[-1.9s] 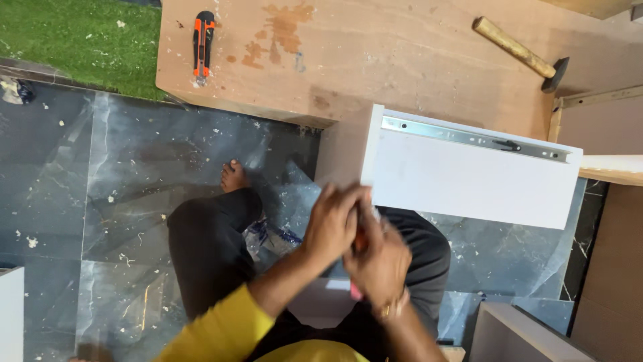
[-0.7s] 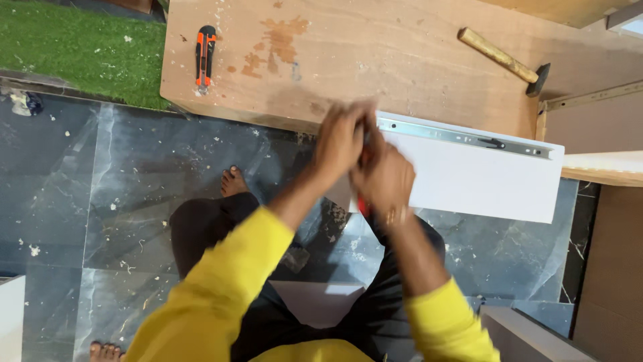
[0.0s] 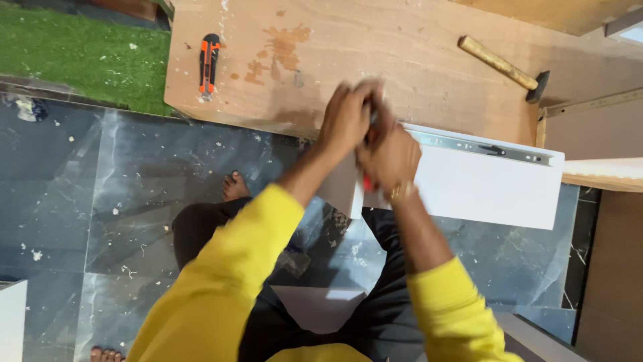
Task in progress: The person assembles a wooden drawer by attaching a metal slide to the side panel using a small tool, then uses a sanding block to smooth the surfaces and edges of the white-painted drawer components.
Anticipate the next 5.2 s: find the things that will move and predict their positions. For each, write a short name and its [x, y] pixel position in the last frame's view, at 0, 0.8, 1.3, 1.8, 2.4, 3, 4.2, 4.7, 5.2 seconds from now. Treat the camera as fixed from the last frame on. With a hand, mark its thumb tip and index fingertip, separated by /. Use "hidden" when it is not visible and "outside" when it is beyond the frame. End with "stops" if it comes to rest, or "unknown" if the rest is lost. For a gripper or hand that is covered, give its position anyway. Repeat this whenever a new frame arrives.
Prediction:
small hand plane with orange knob and red handle: [372, 137] [363, 192] [371, 143] [368, 166] [360, 199] [358, 234] [356, 212] [375, 107] [359, 210]
left hand: [368, 102]/[379, 83] [356, 159]/[367, 143] [366, 118]/[377, 100] [364, 131]/[372, 117] [356, 167]/[366, 154] [352, 201]/[362, 187] [348, 181]/[358, 163] [370, 79]/[381, 61] [353, 179]/[364, 163]
right hand: [360, 135]/[381, 90] [355, 188]/[370, 147] [363, 150]/[379, 110] [360, 162]/[375, 124] [353, 194]/[366, 155] [348, 226]/[361, 188] [348, 205]/[364, 166] [361, 104]/[380, 59] [351, 205]/[366, 167]

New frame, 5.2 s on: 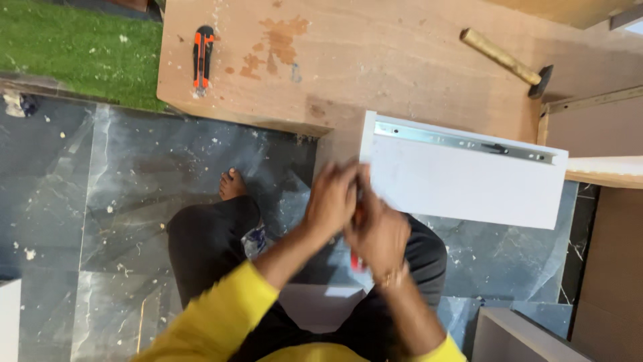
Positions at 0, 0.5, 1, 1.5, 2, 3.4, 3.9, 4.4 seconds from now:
small hand plane with orange knob and red handle: [359, 213] [420, 177] [403, 315] [352, 321] [331, 323] [399, 271] [377, 234] [358, 247]
left hand: [353, 183]/[364, 166] [340, 144]/[371, 121] [312, 226]/[347, 217] [360, 344]/[354, 282] [327, 354]/[331, 292] [364, 200]/[343, 174] [349, 206]/[345, 181] [357, 212]/[364, 200]
right hand: [351, 208]/[366, 171] [400, 178]/[432, 141] [420, 314]/[397, 283] [362, 336]/[351, 292] [367, 311]/[348, 304] [411, 286]/[396, 243] [360, 236]/[390, 197] [346, 249]/[366, 205]

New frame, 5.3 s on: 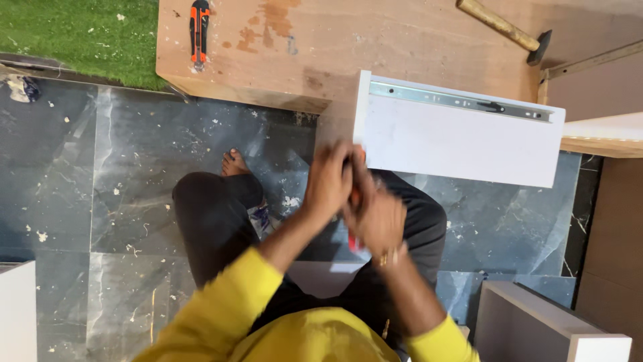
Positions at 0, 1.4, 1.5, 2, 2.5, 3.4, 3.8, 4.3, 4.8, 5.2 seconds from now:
small hand plane with orange knob and red handle: [355, 196] [346, 213] [354, 167] [347, 202] [358, 128] [355, 181] [362, 124] [358, 114] [420, 180] [411, 249]
left hand: [348, 163]/[354, 149] [341, 180]/[346, 168] [348, 132]/[348, 120] [341, 167]/[348, 150] [353, 92]/[356, 76] [348, 149]/[354, 135] [358, 87]/[362, 71] [353, 80]/[360, 65] [319, 145]/[357, 125] [307, 202]/[341, 195]
right hand: [343, 197]/[360, 150] [334, 215]/[349, 168] [344, 170]/[358, 123] [335, 204]/[348, 156] [344, 126]/[364, 79] [341, 180]/[356, 135] [345, 123]/[365, 75] [347, 113]/[362, 66] [434, 181]/[426, 149] [422, 248]/[422, 210]

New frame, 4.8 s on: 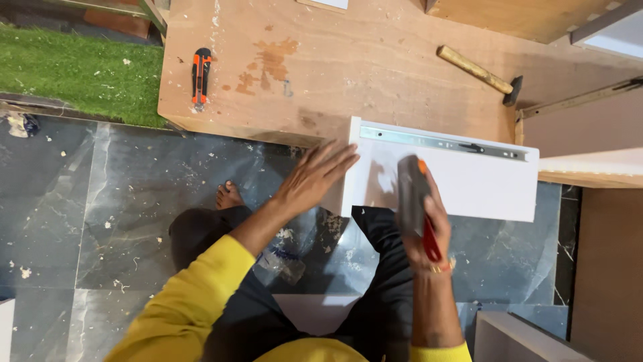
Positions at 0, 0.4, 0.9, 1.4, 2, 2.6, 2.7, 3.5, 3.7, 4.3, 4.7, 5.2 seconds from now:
small hand plane with orange knob and red handle: [417, 203] [410, 269] [346, 239] [350, 231] [349, 240] [350, 221] [346, 248] [340, 236] [351, 163] [432, 238] [421, 308] [409, 261]
left hand: [320, 169]/[356, 151] [309, 223]/[341, 217] [343, 218]/[357, 192] [341, 199]/[355, 186] [339, 208]/[354, 193] [341, 190]/[354, 174] [344, 213]/[352, 200] [342, 208]/[346, 194] [347, 130]/[357, 115] [319, 191]/[357, 178] [309, 185]/[351, 178] [315, 220]/[346, 215]
right hand: [430, 204]/[421, 173] [421, 268]/[419, 231] [336, 244]/[351, 201] [338, 230]/[353, 192] [337, 237]/[351, 197] [348, 216]/[354, 175] [346, 240]/[348, 201] [336, 237]/[341, 198] [348, 152]/[354, 116] [436, 235]/[446, 204] [438, 306]/[424, 265] [412, 261]/[423, 226]

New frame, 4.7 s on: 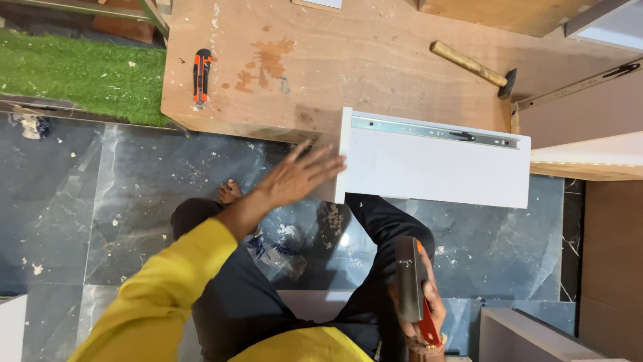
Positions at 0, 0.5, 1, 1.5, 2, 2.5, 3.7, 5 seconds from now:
small hand plane with orange knob and red handle: [414, 287] [400, 239] [364, 222] [339, 227] [344, 210] [348, 201] [357, 233] [358, 312]
left hand: [304, 172]/[344, 164] [310, 206]/[340, 200] [314, 194]/[328, 185] [336, 205]/[345, 178] [336, 184]/[347, 169] [339, 172]/[349, 159] [362, 268]/[344, 210] outside/[353, 308]
right hand: [430, 283]/[416, 246] [402, 238]/[413, 206] [350, 223]/[373, 186] [330, 227]/[341, 188] [334, 214]/[344, 173] [337, 203]/[348, 166] [349, 249]/[360, 216] [357, 322]/[350, 288]

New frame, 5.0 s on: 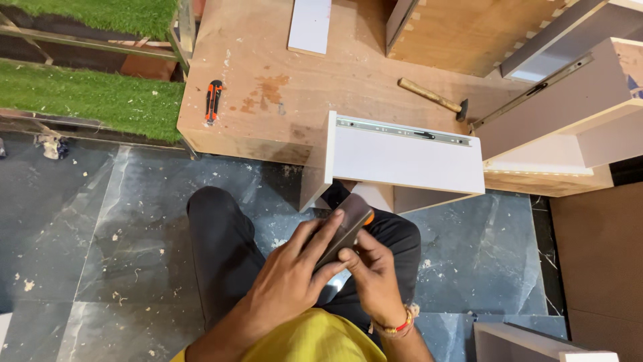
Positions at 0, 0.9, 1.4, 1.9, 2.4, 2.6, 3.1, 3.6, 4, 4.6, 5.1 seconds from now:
small hand plane with orange knob and red handle: [344, 233] [327, 251] [337, 253] [336, 252] [347, 256] [361, 269] [365, 288] [360, 282] [360, 280] stops
left hand: [342, 265]/[337, 212] [328, 279]/[326, 244] [337, 287]/[337, 250] [337, 281]/[332, 247] [345, 279]/[343, 241] [325, 206]/[318, 199] [325, 170]/[319, 164] [326, 115]/[321, 113] [328, 104]/[324, 112] [332, 138]/[321, 128] [325, 169]/[317, 158]
right hand: [344, 252]/[337, 230] [337, 278]/[328, 251] [346, 283]/[345, 250] [345, 285]/[350, 242] [357, 258]/[356, 227] [373, 270]/[367, 240] [374, 282]/[367, 256] [372, 274]/[363, 254] [373, 272]/[362, 253] stops

